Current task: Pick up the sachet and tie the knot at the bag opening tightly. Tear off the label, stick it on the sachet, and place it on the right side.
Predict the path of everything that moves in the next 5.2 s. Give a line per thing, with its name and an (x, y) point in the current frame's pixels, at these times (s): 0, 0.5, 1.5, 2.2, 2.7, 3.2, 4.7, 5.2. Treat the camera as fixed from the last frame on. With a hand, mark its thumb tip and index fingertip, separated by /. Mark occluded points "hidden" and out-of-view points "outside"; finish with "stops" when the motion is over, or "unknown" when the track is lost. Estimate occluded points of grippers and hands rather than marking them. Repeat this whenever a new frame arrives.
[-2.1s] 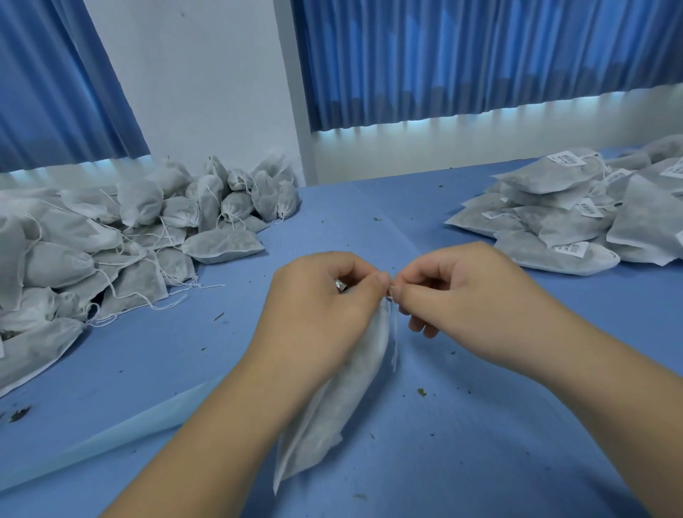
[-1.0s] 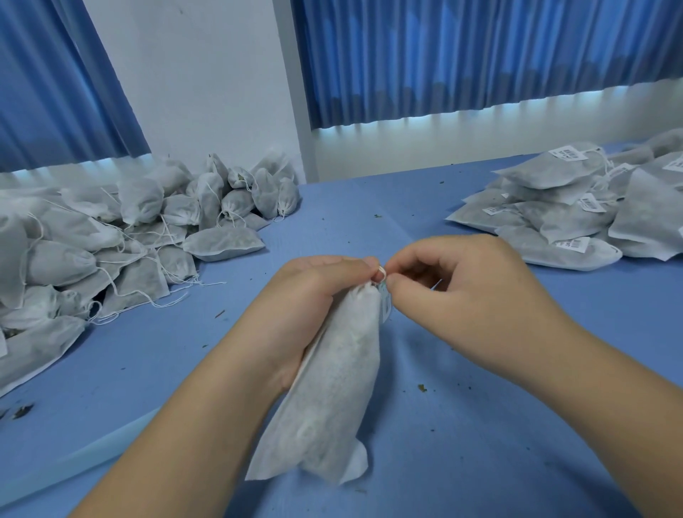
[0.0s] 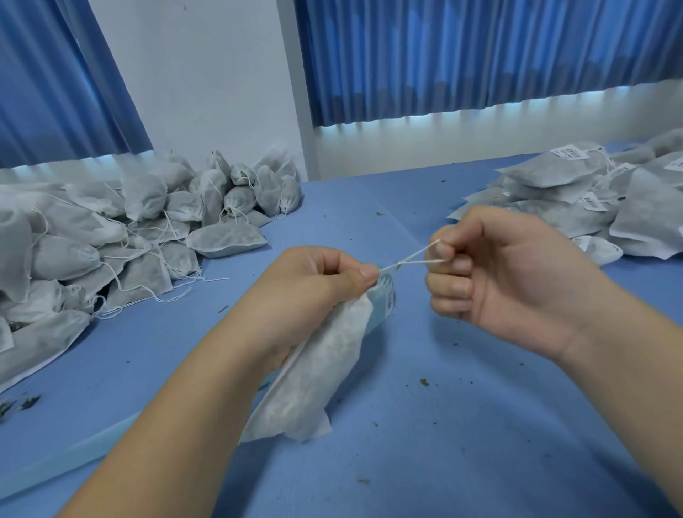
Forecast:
white drawstring sachet: (315, 368) (402, 368) (403, 335) (388, 295) (334, 270) (340, 375) (313, 385) (314, 387)
blue label roll with trailing backing strip: (380, 297) (380, 297) (380, 297) (380, 297) (380, 297) (359, 285) (392, 283) (392, 283)
left hand: (377, 273)/(375, 294) (447, 366)/(436, 342) (397, 265)/(401, 290) (377, 248)/(388, 261) (333, 237)/(339, 237) (362, 326)/(349, 335) (340, 345)/(346, 355) (345, 348)/(351, 358)
right hand: (451, 250)/(454, 257) (474, 212)/(484, 223) (399, 257)/(394, 266) (394, 272)/(381, 271) (421, 237)/(401, 224) (375, 322)/(350, 276) (388, 313)/(390, 321) (405, 317)/(385, 320)

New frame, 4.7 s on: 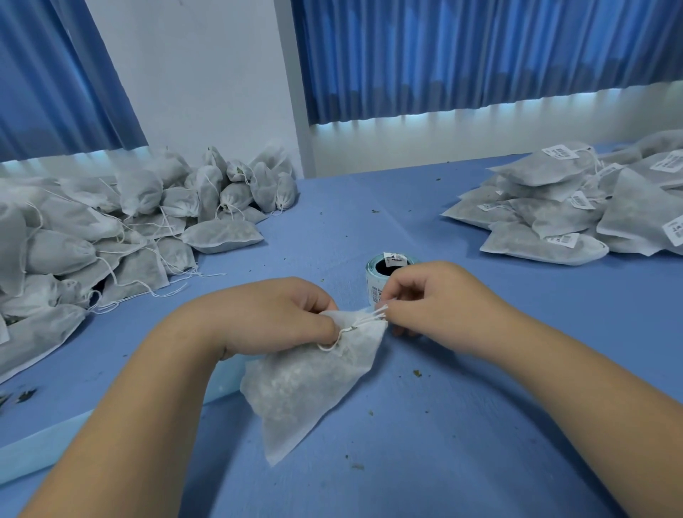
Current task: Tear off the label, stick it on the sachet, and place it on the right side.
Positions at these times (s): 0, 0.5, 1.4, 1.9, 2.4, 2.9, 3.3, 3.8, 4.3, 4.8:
white drawstring sachet: (309, 376) (311, 377) (306, 351) (386, 355) (395, 336) (391, 336) (373, 313) (395, 293) (417, 306) (471, 249)
white barcode label: hidden (387, 313) (419, 285) (396, 231) (398, 223) (391, 277) (369, 264) (392, 274) (411, 266) (466, 224)
left hand: (336, 337)/(342, 347) (340, 339)/(346, 349) (323, 315)/(328, 320) (392, 290)/(390, 305) (401, 299)/(409, 294) (387, 297)/(407, 289) (368, 256)/(392, 272) (384, 271)/(403, 260) (398, 260)/(397, 280) (470, 231)/(472, 243)
right hand: (382, 307)/(384, 314) (399, 310)/(379, 313) (434, 308)/(408, 279) (414, 264)/(391, 236) (420, 246)/(401, 234) (410, 269)/(388, 273) (426, 287)/(369, 275) (383, 273)/(389, 253) (408, 221)/(399, 265) (482, 260)/(471, 265)

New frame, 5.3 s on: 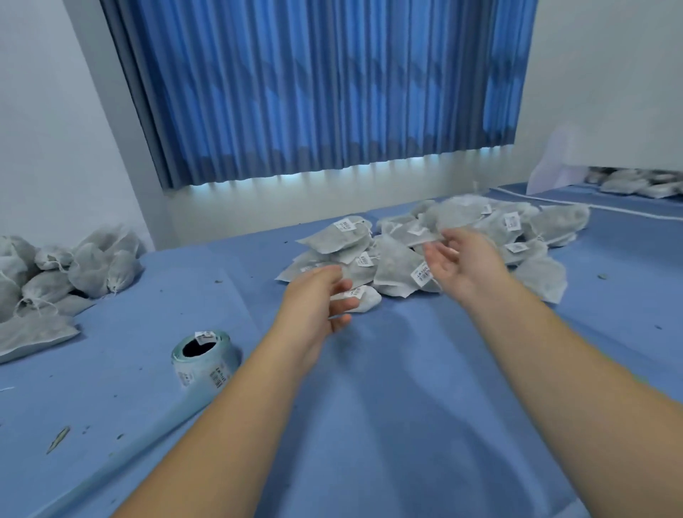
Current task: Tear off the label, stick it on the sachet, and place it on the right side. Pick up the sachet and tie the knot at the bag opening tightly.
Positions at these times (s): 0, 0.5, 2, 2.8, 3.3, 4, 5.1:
white drawstring sachet: (32, 334) (32, 334) (59, 337) (81, 432) (90, 469) (103, 453) (109, 478)
blue label roll with trailing backing strip: (205, 360) (205, 360) (176, 363) (153, 385) stops
white barcode label: (219, 375) (219, 375) (178, 380) (177, 385) stops
left hand: (339, 272)/(344, 272) (204, 287)/(211, 287) (40, 298)/(19, 312) (117, 342)/(146, 369) (107, 390)/(124, 381) (129, 329)/(137, 359) (130, 344)/(115, 365)
right hand: (439, 233)/(439, 237) (255, 287)/(246, 286) (145, 333)/(159, 349) (118, 339)/(130, 376) (140, 339)/(146, 351) (136, 345)/(136, 358) (138, 356)/(140, 365)

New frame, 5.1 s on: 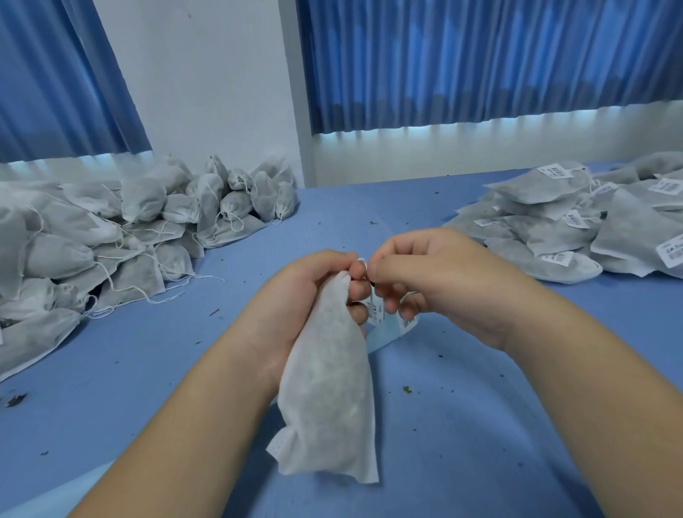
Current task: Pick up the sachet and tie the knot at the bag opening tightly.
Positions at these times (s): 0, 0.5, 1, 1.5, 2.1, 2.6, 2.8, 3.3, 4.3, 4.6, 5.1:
white drawstring sachet: (328, 385) (317, 387) (320, 378) (321, 373) (324, 370) (317, 380) (319, 381) (321, 367) (312, 374) (310, 361) (302, 358)
left hand: (361, 260)/(355, 279) (381, 281)/(371, 299) (378, 286)/(369, 297) (366, 271)/(364, 289) (365, 265)/(367, 277) (371, 278)/(371, 298) (364, 272)/(365, 295) (362, 264)/(371, 283) (370, 274)/(366, 293) (350, 260)/(348, 277) (337, 250)/(335, 268)
right hand: (363, 275)/(362, 285) (375, 289)/(372, 301) (378, 285)/(383, 295) (368, 276)/(373, 265) (370, 278)/(370, 293) (374, 279)/(372, 294) (368, 275)/(369, 282) (357, 271)/(352, 288) (379, 233)/(398, 244) (399, 238)/(411, 247) (386, 253)/(414, 266)

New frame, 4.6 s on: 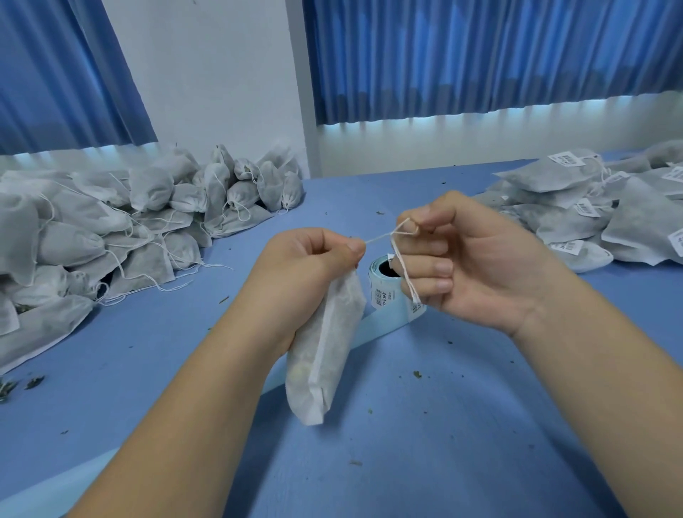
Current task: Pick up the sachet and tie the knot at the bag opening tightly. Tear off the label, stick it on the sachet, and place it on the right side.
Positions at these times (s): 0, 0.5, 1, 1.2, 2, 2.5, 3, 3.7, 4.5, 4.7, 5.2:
white drawstring sachet: (323, 344) (314, 341) (321, 351) (354, 367) (408, 300) (384, 292) (393, 282) (473, 247) (453, 315) (434, 288) (394, 291)
white barcode label: (416, 305) (416, 305) (416, 305) (416, 305) (416, 305) (416, 305) (416, 305) (416, 305) (380, 318) (385, 321) (385, 321)
left hand: (361, 245)/(360, 262) (348, 236)/(346, 253) (368, 242)/(365, 263) (414, 266)/(416, 265) (403, 246)/(411, 282) (369, 228)/(404, 253) (384, 241)/(396, 262) (397, 298)/(378, 295) (342, 329)/(346, 329) (357, 261)/(360, 250) (401, 242)/(413, 265)
right hand: (412, 222)/(424, 231) (400, 237)/(427, 250) (418, 221)/(459, 227) (438, 207)/(472, 215) (410, 198)/(424, 210) (374, 255)/(364, 261) (370, 241)/(375, 262) (461, 204)/(458, 212) (417, 268)/(427, 281) (414, 245)/(415, 255) (375, 241)/(380, 249)

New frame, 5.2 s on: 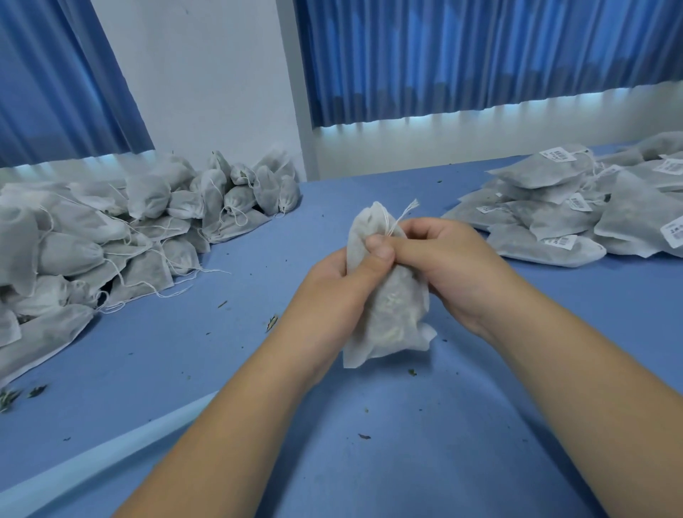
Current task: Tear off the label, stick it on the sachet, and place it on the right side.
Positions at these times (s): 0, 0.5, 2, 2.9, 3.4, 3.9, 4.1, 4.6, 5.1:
white drawstring sachet: (386, 290) (300, 320) (305, 356) (337, 311) (356, 324) (353, 316) (346, 314) (331, 301) (335, 290)
blue label roll with trailing backing strip: (382, 292) (385, 295) (371, 293) (397, 294) (397, 294) hidden hidden hidden hidden
white barcode label: (380, 321) (380, 321) (377, 318) (399, 161) (362, 219) (357, 248) (348, 255) (332, 258) (351, 264)
left hand: (391, 242)/(405, 264) (322, 295)/(324, 308) (340, 338)/(321, 343) (348, 288)/(354, 296) (373, 299)/(379, 292) (363, 290)/(390, 282) (363, 288)/(382, 273) (340, 266)/(366, 246) (347, 229)/(354, 271)
right hand: (366, 242)/(372, 250) (370, 273)/(383, 280) (394, 309)/(375, 296) (405, 202)/(400, 188) (376, 243)/(363, 231) (381, 244)/(362, 244) (382, 257)/(357, 259) (387, 269)/(325, 260) (328, 278)/(353, 248)

